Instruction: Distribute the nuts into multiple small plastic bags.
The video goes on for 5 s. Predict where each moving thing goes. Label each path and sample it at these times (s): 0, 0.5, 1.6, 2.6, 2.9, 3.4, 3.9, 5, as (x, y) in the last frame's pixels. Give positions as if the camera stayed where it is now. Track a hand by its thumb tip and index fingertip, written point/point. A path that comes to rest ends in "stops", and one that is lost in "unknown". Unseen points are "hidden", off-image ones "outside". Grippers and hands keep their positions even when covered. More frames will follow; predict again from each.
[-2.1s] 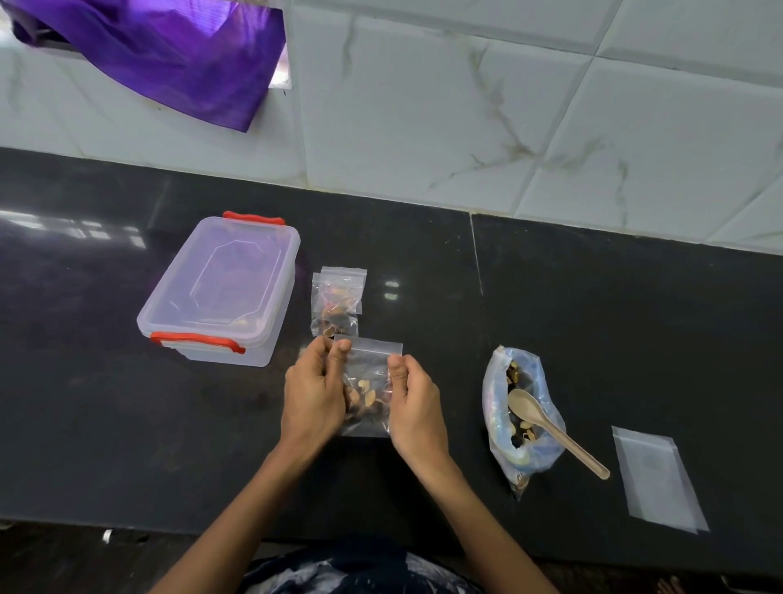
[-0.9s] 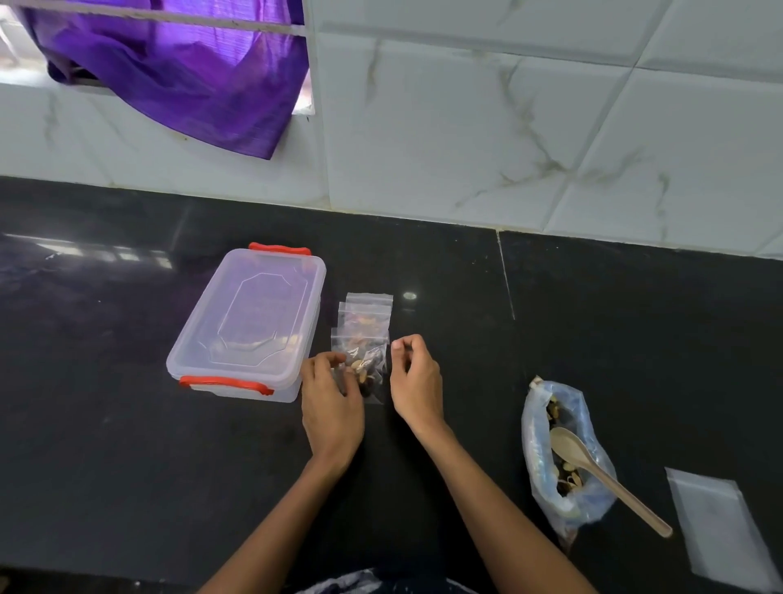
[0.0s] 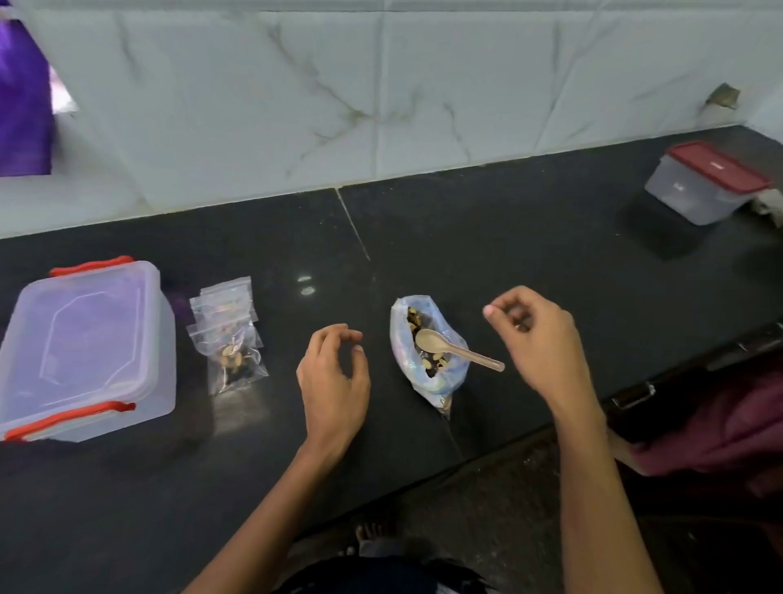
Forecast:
small clear zip bag: (542, 353) (545, 353) (388, 368) (336, 326) (335, 325) (342, 331) (328, 315) (352, 360)
left hand: (354, 347)/(359, 337) (376, 365)/(382, 355) (355, 362)/(356, 358) (333, 329)/(344, 328) (330, 327)/(344, 335) (333, 339)/(337, 341) (330, 324)/(326, 303) (383, 371)/(359, 299)
right hand: (487, 307)/(492, 315) (525, 371)/(531, 366) (407, 344)/(401, 348) (338, 329)/(334, 327) (333, 340)/(333, 340) (346, 328)/(347, 322) (330, 332)/(317, 311) (342, 350)/(337, 346)

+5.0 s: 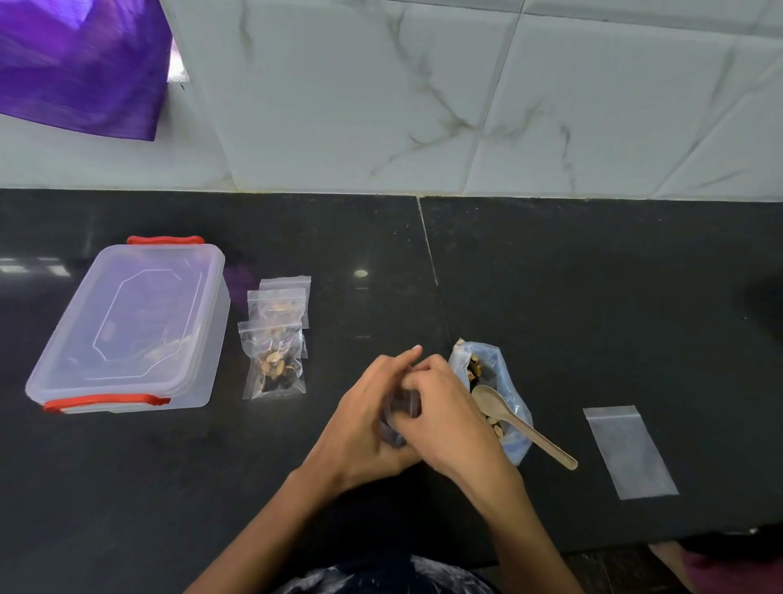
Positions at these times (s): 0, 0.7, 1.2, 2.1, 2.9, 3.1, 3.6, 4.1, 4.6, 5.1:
small clear zip bag: (399, 414) (402, 406) (404, 410) (435, 430) (441, 440) (450, 447) (441, 447) (442, 449) (446, 439) (438, 424)
beige spoon: (520, 425) (520, 425) (520, 425) (515, 389) (530, 431) (513, 429) (517, 436) (513, 439) (509, 419) (525, 423)
left hand: (431, 435)/(423, 346) (429, 428)/(414, 357) (434, 421)/(419, 378) (459, 444)/(458, 407) (476, 452)/(462, 419) (486, 461)/(464, 432) (473, 457)/(458, 429) (469, 462)/(454, 435) (469, 456)/(464, 430) (472, 442)/(454, 397)
right hand: (390, 398)/(385, 389) (409, 389)/(392, 376) (532, 419)/(551, 388) (518, 394)/(507, 380) (536, 398)/(537, 416) (527, 389)/(523, 403) (548, 415)/(536, 426) (550, 428)/(533, 435) (535, 414)/(523, 421) (560, 428)/(541, 425)

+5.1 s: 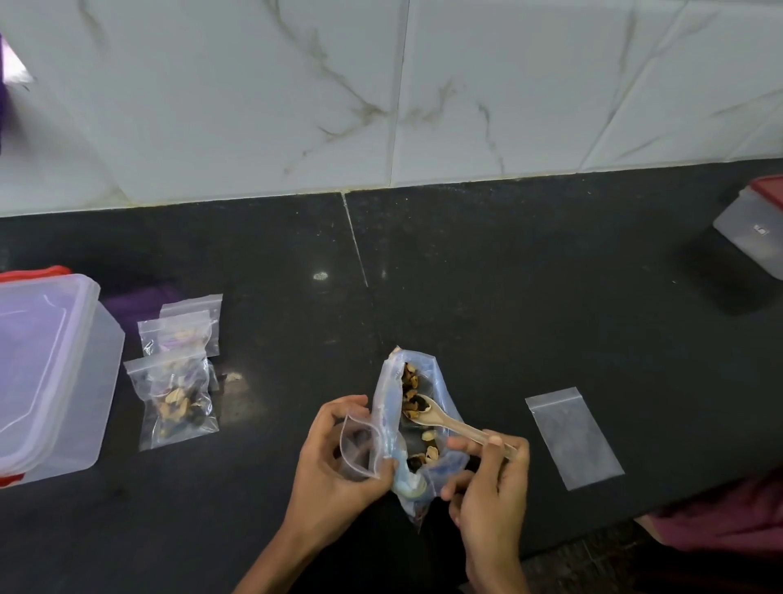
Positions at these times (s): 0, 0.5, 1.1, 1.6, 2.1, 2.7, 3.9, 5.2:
small clear zip bag: (360, 448) (349, 439) (352, 437) (346, 436) (351, 431) (345, 435) (343, 444) (350, 429)
beige spoon: (461, 427) (479, 424) (380, 457) (378, 460) (382, 457) (396, 449) (406, 448) (424, 401)
left hand: (399, 462)/(376, 415) (399, 460)/(364, 407) (397, 458)/(361, 413) (394, 442)/(353, 412) (389, 438)/(351, 408) (387, 444)/(339, 385) (382, 437)/(354, 403) (377, 438)/(356, 381)
right hand: (495, 430)/(475, 429) (519, 432)/(502, 427) (387, 479)/(376, 451) (389, 484)/(380, 457) (398, 489)/(387, 465) (428, 473)/(414, 443) (445, 472)/(427, 440) (435, 425)/(423, 403)

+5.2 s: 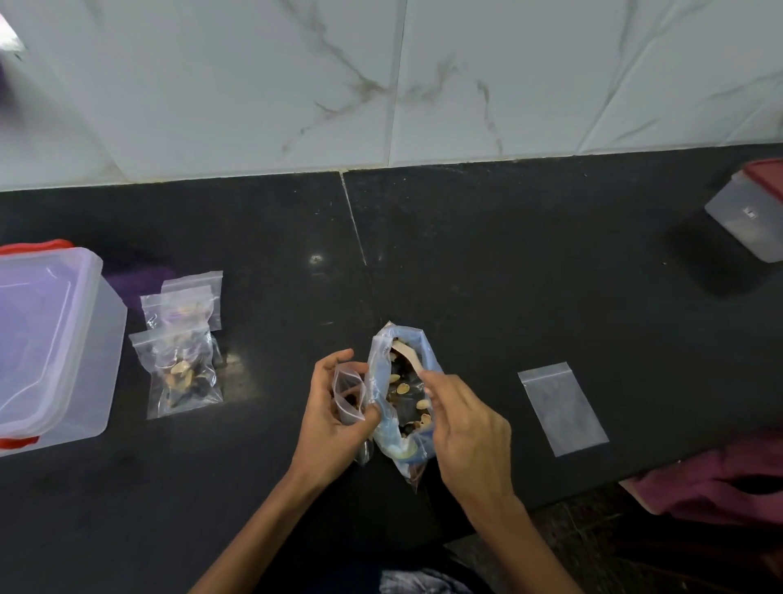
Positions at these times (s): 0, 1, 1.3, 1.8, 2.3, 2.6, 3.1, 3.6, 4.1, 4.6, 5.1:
beige spoon: (422, 372) (441, 417) (427, 427) (431, 413) (458, 411) (422, 421) (396, 416) (408, 417) (402, 417) (452, 383) (419, 377)
left hand: (377, 407)/(357, 354) (379, 408)/(358, 364) (379, 408)/(361, 367) (382, 410)/(364, 370) (391, 407)/(352, 363) (395, 407)/(361, 354) (398, 406)/(360, 354) (392, 403)/(349, 352) (383, 399)/(360, 362) (384, 401)/(339, 356) (389, 398)/(356, 354)
right hand: (432, 394)/(421, 373) (457, 415)/(455, 434) (433, 429)/(430, 448) (454, 421)/(439, 428) (493, 431)/(476, 434) (455, 446)/(435, 439) (409, 451)/(414, 431) (436, 438)/(428, 430) (426, 437)/(422, 430) (461, 395)/(456, 397) (421, 402)/(419, 390)

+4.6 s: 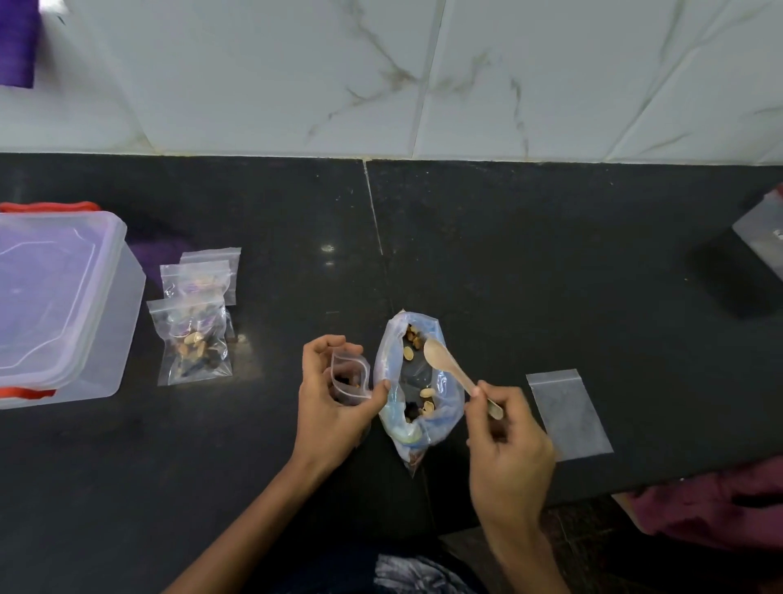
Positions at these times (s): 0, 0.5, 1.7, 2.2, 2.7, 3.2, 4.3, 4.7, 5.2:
small clear zip bag: (350, 381) (361, 382) (360, 407) (362, 409) (360, 407) (354, 400) (350, 376) (341, 376) (327, 382)
beige spoon: (462, 377) (428, 370) (448, 384) (449, 388) (440, 398) (443, 390) (394, 400) (452, 393) (444, 392)
left hand: (392, 388)/(351, 339) (397, 386)/(368, 340) (398, 404)/(371, 365) (394, 400)/(366, 364) (392, 401)/(366, 365) (392, 401)/(365, 360) (397, 381)/(352, 323) (386, 376)/(342, 322) (377, 372)/(324, 313)
right hand: (470, 389)/(465, 391) (428, 394)/(427, 382) (447, 377)/(435, 371) (454, 369)/(444, 381) (455, 392)/(437, 390) (466, 396)/(443, 388) (399, 429)/(401, 393) (473, 390)/(459, 387) (387, 406)/(400, 366)

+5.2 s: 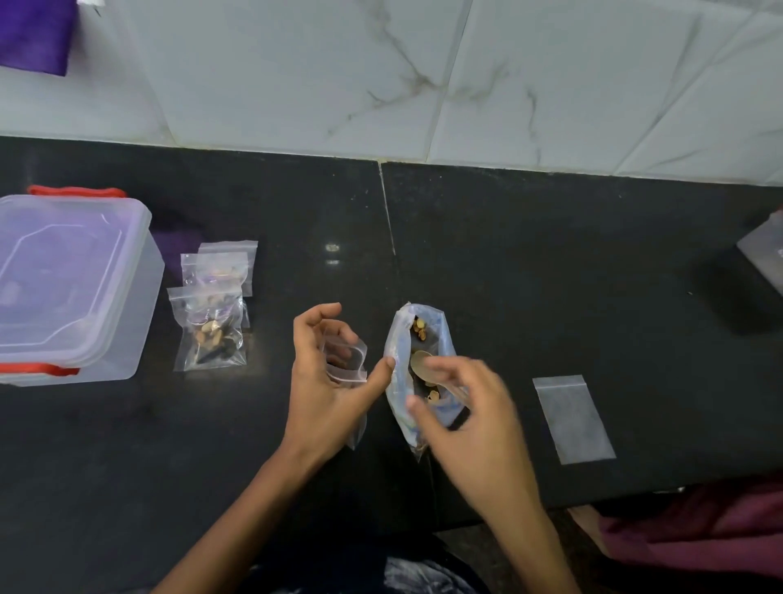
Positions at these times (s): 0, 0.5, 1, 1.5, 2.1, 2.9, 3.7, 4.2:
small clear zip bag: (346, 372) (339, 378) (311, 381) (305, 414) (304, 439) (223, 431) (209, 345) (211, 378)
left hand: (396, 365)/(346, 306) (322, 337)/(319, 321) (292, 348)/(279, 319) (301, 378)/(262, 327) (257, 392)/(269, 429) (153, 400)/(191, 407) (172, 345)/(165, 315) (191, 359)/(171, 327)
right hand: (402, 399)/(416, 361) (361, 354)/(349, 356) (323, 343)/(310, 348) (310, 370)/(294, 385) (327, 378)/(324, 396) (240, 369)/(243, 381) (232, 310)/(239, 299) (254, 331)/(258, 317)

